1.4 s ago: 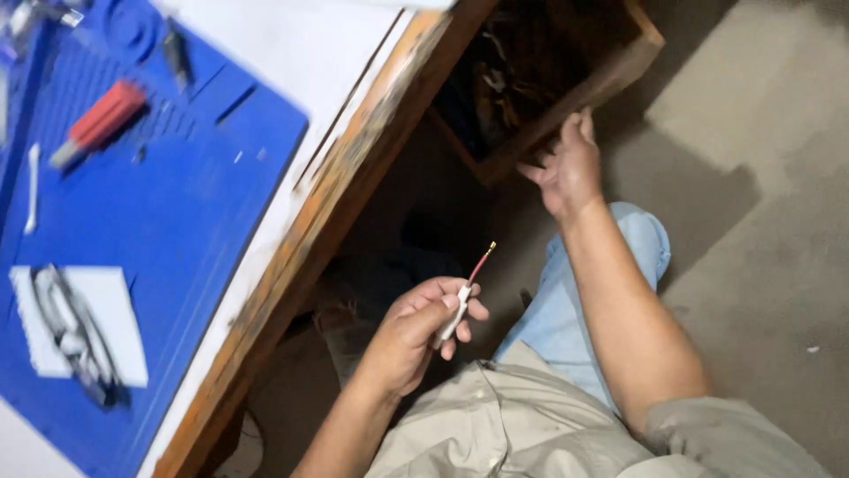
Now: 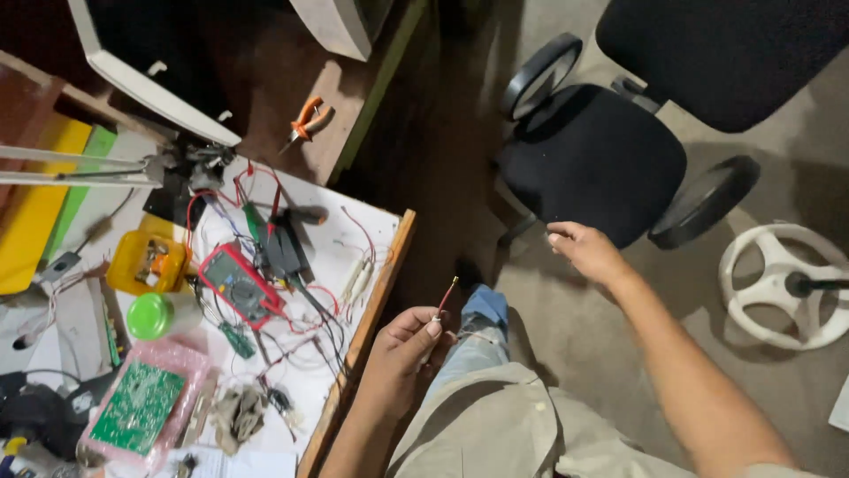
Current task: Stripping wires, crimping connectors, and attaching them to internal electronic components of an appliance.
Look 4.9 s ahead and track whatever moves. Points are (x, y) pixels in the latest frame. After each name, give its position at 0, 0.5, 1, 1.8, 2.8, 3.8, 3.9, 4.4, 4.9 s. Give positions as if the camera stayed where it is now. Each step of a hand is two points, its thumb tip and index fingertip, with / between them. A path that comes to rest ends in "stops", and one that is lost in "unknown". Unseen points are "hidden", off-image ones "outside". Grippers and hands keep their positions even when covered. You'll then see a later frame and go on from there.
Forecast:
white inline fuse holder with red wires: (432, 332) (378, 156) (415, 62) outside outside outside outside outside outside
black office chair: (597, 159) (597, 123) (573, 81) hidden hidden hidden hidden hidden hidden
left hand: (438, 324)/(446, 323) (372, 147)/(382, 147) (409, 58)/(416, 56) outside outside outside outside outside outside
right hand: (554, 241)/(549, 231) (507, 122)/(503, 110) (526, 81)/(517, 78) (494, 10)/(479, 6) outside outside outside outside outside

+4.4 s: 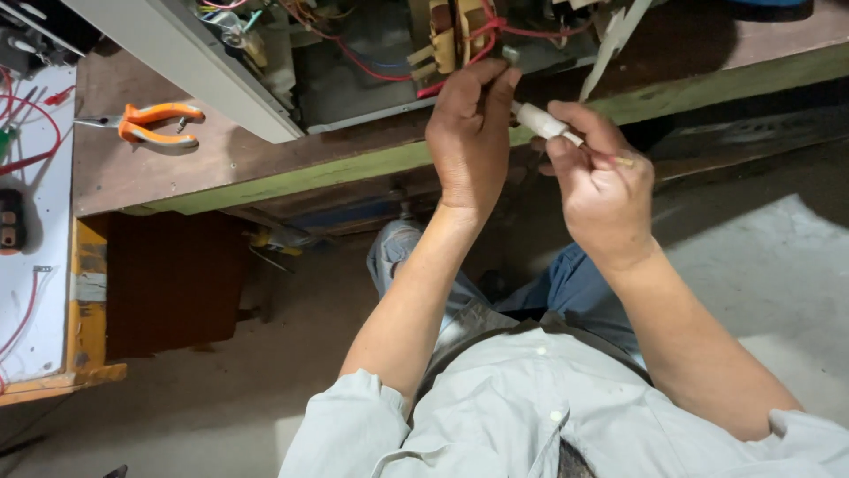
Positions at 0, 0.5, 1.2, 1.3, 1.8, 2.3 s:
white inline fuse holder with red wires: (540, 122) (515, 94) (486, 125) (487, 125) (542, 177) (587, 217)
left hand: (508, 85)/(506, 71) (462, 83)/(457, 80) (435, 132)/(420, 126) (442, 134)/(419, 124) (521, 104)/(527, 83) (564, 49)/(563, 75)
right hand: (558, 138)/(558, 110) (543, 106)/(548, 83) (532, 87)/(506, 95) (533, 84)/(506, 94) (571, 131)/(557, 148) (617, 171)/(609, 183)

